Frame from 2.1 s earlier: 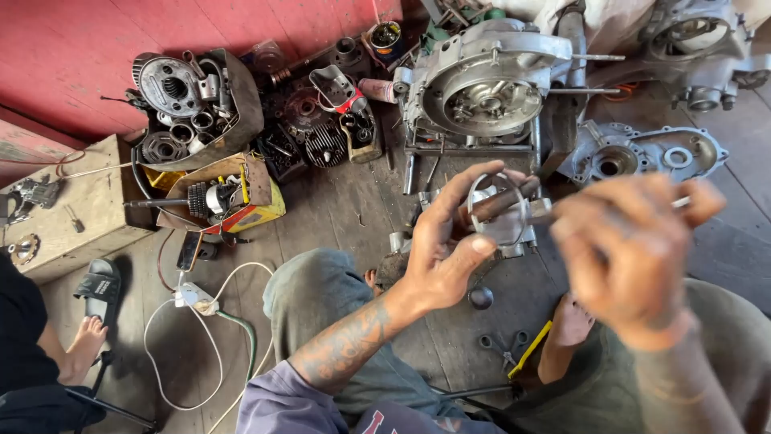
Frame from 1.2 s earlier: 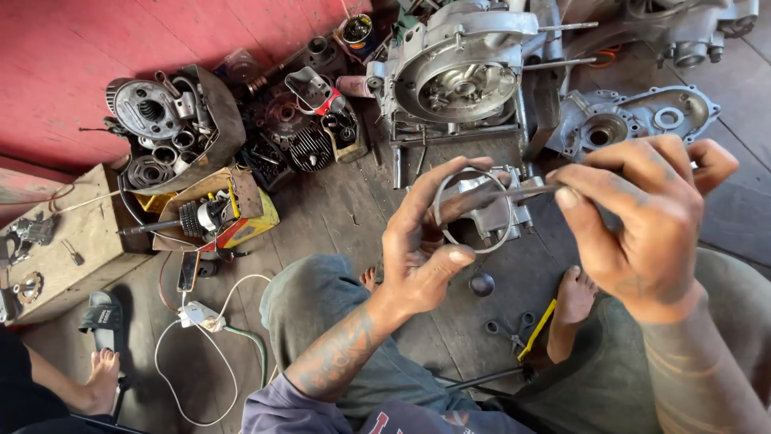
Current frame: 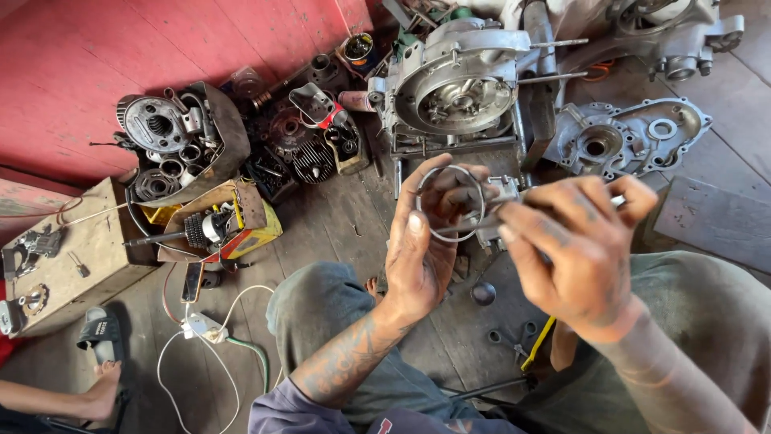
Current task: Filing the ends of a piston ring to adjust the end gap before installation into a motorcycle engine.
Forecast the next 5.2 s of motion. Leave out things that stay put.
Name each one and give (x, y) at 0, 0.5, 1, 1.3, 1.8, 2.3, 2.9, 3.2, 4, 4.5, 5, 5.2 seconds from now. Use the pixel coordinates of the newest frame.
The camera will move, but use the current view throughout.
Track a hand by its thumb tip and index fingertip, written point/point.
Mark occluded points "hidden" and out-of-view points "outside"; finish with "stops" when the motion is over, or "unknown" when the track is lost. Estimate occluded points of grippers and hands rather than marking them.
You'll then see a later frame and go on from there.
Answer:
thin metal piston ring: (451, 204) (462, 204) (461, 218) (462, 216) (466, 225) (462, 239) (459, 256) (457, 256) (466, 256) (466, 260) stops
thin metal file with silver handle: (524, 217) (549, 204) (561, 197) (560, 213) (594, 190) (588, 194) (591, 194) (602, 182) (575, 210) (588, 210) (578, 220) (579, 222)
left hand: (420, 218)/(447, 162) (426, 212)/(465, 159) (424, 198)/(469, 161) (423, 197)/(474, 176) (428, 188)/(498, 198) (431, 187)/(501, 241) (448, 191)/(494, 279) (445, 191)/(490, 282) (459, 202)/(504, 268) (458, 206)/(506, 273) (460, 210)/(505, 282) (464, 210)/(505, 282)
right hand: (500, 224)/(498, 209) (521, 208)/(519, 201) (532, 194)/(525, 194) (517, 211)/(516, 217) (544, 196)/(543, 199) (541, 202)/(543, 199) (531, 212)/(534, 210) (551, 195)/(555, 185) (530, 228)/(530, 223) (545, 231)/(547, 216) (542, 236)/(535, 229) (541, 237)/(535, 232)

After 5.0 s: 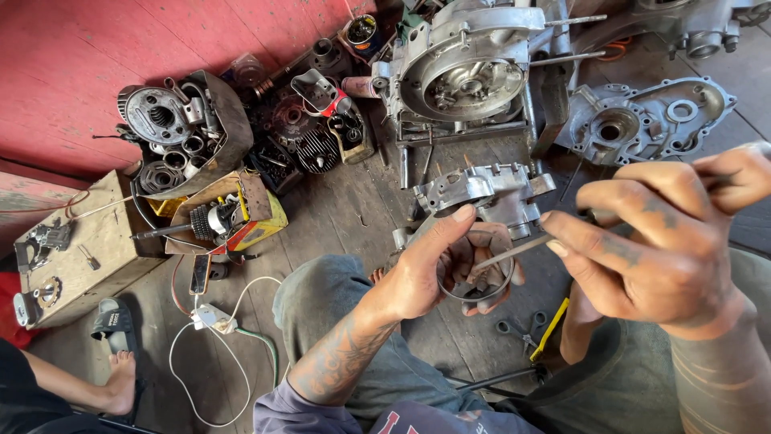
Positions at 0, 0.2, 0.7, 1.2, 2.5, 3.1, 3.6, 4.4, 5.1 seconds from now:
thin metal piston ring: (473, 265) (476, 266) (475, 266) (467, 259) (474, 259) (478, 263) (476, 244) (500, 234) (505, 242)
thin metal file with silver handle: (600, 217) (601, 219) (613, 206) (631, 202) (611, 222) (614, 221) (617, 199) (600, 211) (595, 218)
left hand: (471, 207)/(519, 283) (475, 207)/(519, 283) (472, 209)/(513, 276) (460, 200)/(501, 271) (468, 202)/(513, 278) (473, 207)/(516, 281) (457, 202)/(524, 240) (477, 199)/(536, 223) (486, 205)/(533, 238)
right hand: (560, 234)/(551, 226) (558, 235)/(551, 229) (574, 226)/(564, 213) (590, 219)/(574, 199) (558, 231)/(563, 224) (556, 236)/(555, 225) (585, 200)/(569, 195) (563, 212)/(574, 222) (544, 228)/(580, 228)

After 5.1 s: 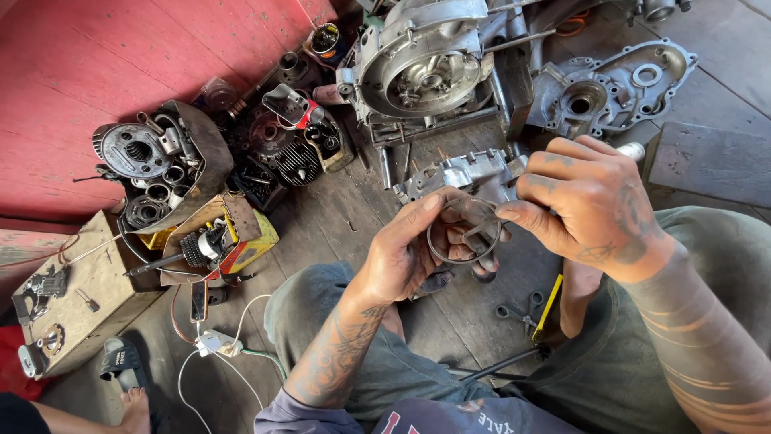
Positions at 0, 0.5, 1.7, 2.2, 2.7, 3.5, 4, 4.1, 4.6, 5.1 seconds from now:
thin metal piston ring: (464, 230) (474, 241) (472, 248) (468, 247) (471, 236) (471, 238) (477, 220) (471, 220) (471, 214) (455, 212)
thin metal file with silver handle: (548, 195) (586, 189) (577, 188) (603, 178) (607, 169) (594, 182) (575, 185) (606, 167) (606, 166) (589, 173)
left hand: (440, 197)/(491, 223) (452, 206)/(506, 222) (457, 211)/(501, 240) (450, 214)/(492, 244) (454, 212)/(495, 219) (450, 225)/(494, 211) (447, 229)/(485, 190) (447, 229)/(480, 186) (441, 224)/(472, 175) (426, 224)/(463, 166)
right hand: (499, 211)/(538, 206) (504, 226)/(572, 214) (503, 222)/(544, 209) (512, 209)/(578, 205) (512, 197)/(567, 186) (497, 225)/(561, 211) (483, 222)/(549, 213) (513, 199)/(573, 190) (505, 187)/(580, 187) (497, 185)/(557, 185)

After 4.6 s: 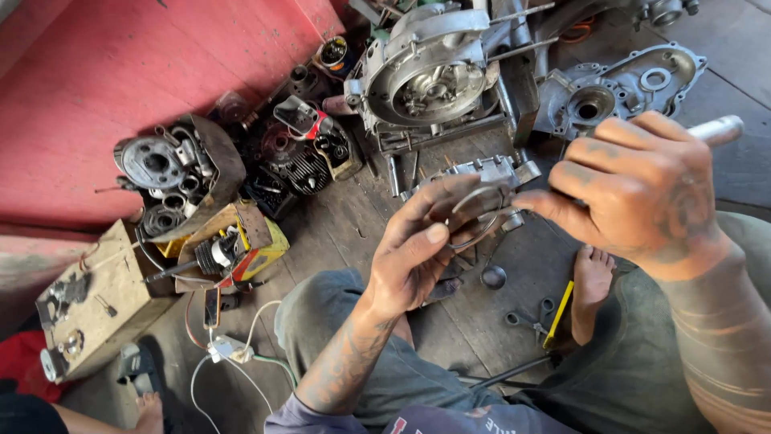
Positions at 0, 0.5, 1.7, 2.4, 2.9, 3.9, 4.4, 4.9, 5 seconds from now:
thin metal piston ring: (473, 218) (458, 217) (403, 225) (390, 221) (402, 231) (393, 248) (366, 247) (372, 262) (369, 262)
thin metal file with silver handle: (608, 171) (591, 179) (511, 201) (519, 193) (489, 215) (468, 235) (450, 232) (451, 214) (467, 200)
left hand: (444, 229)/(476, 181) (429, 228)/(466, 172) (381, 215)/(379, 207) (365, 210)/(358, 192) (376, 218)/(365, 199) (389, 306)/(394, 293) (354, 312)/(356, 293) (340, 311)/(341, 287) (336, 308)/(335, 281)
right hand: (508, 192)/(583, 193) (500, 190)/(561, 190) (452, 215)/(498, 223) (474, 189)/(520, 208) (434, 224)/(471, 228) (446, 233)/(470, 259) (452, 218)/(482, 247) (440, 215)/(458, 234) (467, 192)/(479, 222)

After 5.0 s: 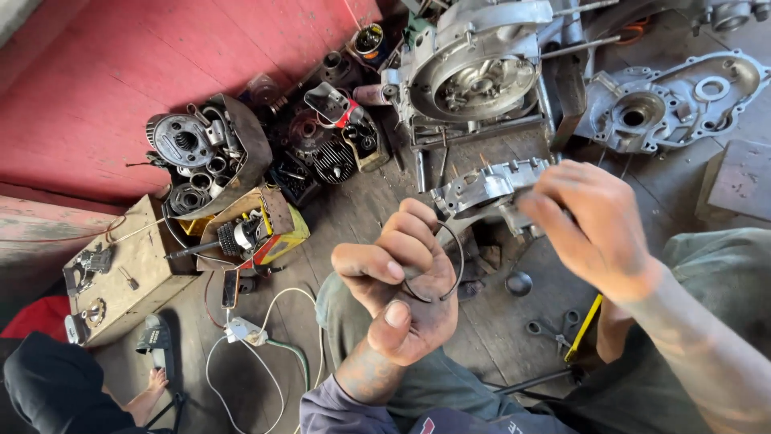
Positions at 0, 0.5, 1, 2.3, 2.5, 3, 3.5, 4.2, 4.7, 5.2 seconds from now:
thin metal piston ring: (434, 260) (447, 254) (450, 256) (442, 254) (453, 259) (489, 209) (562, 237) (537, 216) (543, 215) (557, 228)
thin metal file with silver handle: (520, 201) (559, 188) (573, 186) (603, 167) (543, 233) (574, 210) (622, 186) (587, 211) (642, 210) (661, 214)
left hand: (399, 307)/(394, 277) (409, 269)/(413, 241) (401, 249)/(413, 224) (387, 261)/(395, 227) (397, 263)/(404, 237) (433, 228)/(472, 178) (560, 296)/(567, 187) (546, 264)/(529, 181) (549, 267)/(537, 188) (557, 274)/(558, 197)
right hand: (523, 194)/(530, 226) (513, 191)/(540, 192) (518, 197)/(556, 205) (636, 169)/(591, 191) (503, 262)/(510, 231) (517, 233)/(513, 224) (577, 203)/(551, 191) (566, 215)/(561, 199) (567, 212)/(576, 212) (555, 229)/(580, 221)

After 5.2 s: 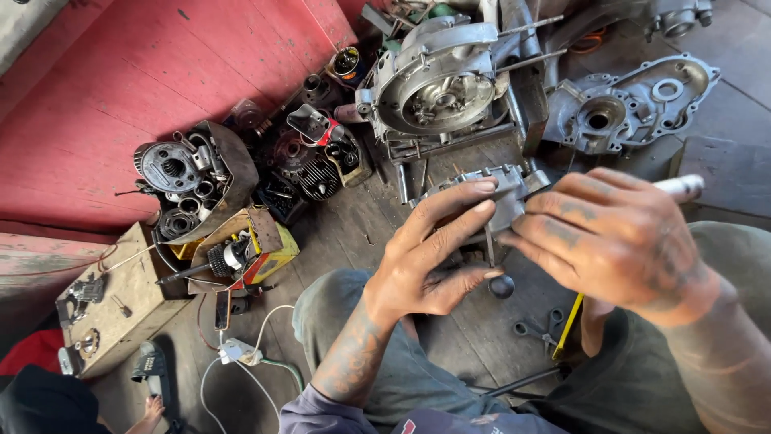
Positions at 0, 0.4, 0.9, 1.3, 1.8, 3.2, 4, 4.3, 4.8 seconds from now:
thin metal piston ring: (489, 234) (457, 234) (442, 236) (453, 236) (459, 240) (475, 232) (451, 220) (457, 221) (470, 221)
thin metal file with silver handle: (584, 213) (543, 231) (521, 250) (532, 248) (561, 243) (580, 192) (615, 149) (615, 160) (609, 164)
left hand: (496, 276)/(484, 206) (473, 274)/(443, 209) (458, 279)/(420, 228) (471, 272)/(436, 235) (462, 268)/(445, 239) (486, 274)/(464, 203) (446, 266)/(442, 181) (454, 265)/(451, 179) (465, 247)/(479, 190)
right hand: (498, 234)/(518, 225) (493, 241)/(497, 235) (490, 260)/(507, 259) (505, 262)/(520, 266) (518, 259)/(541, 249) (543, 217)/(543, 205) (567, 163)/(575, 152) (572, 169)/(577, 167) (555, 182)/(565, 170)

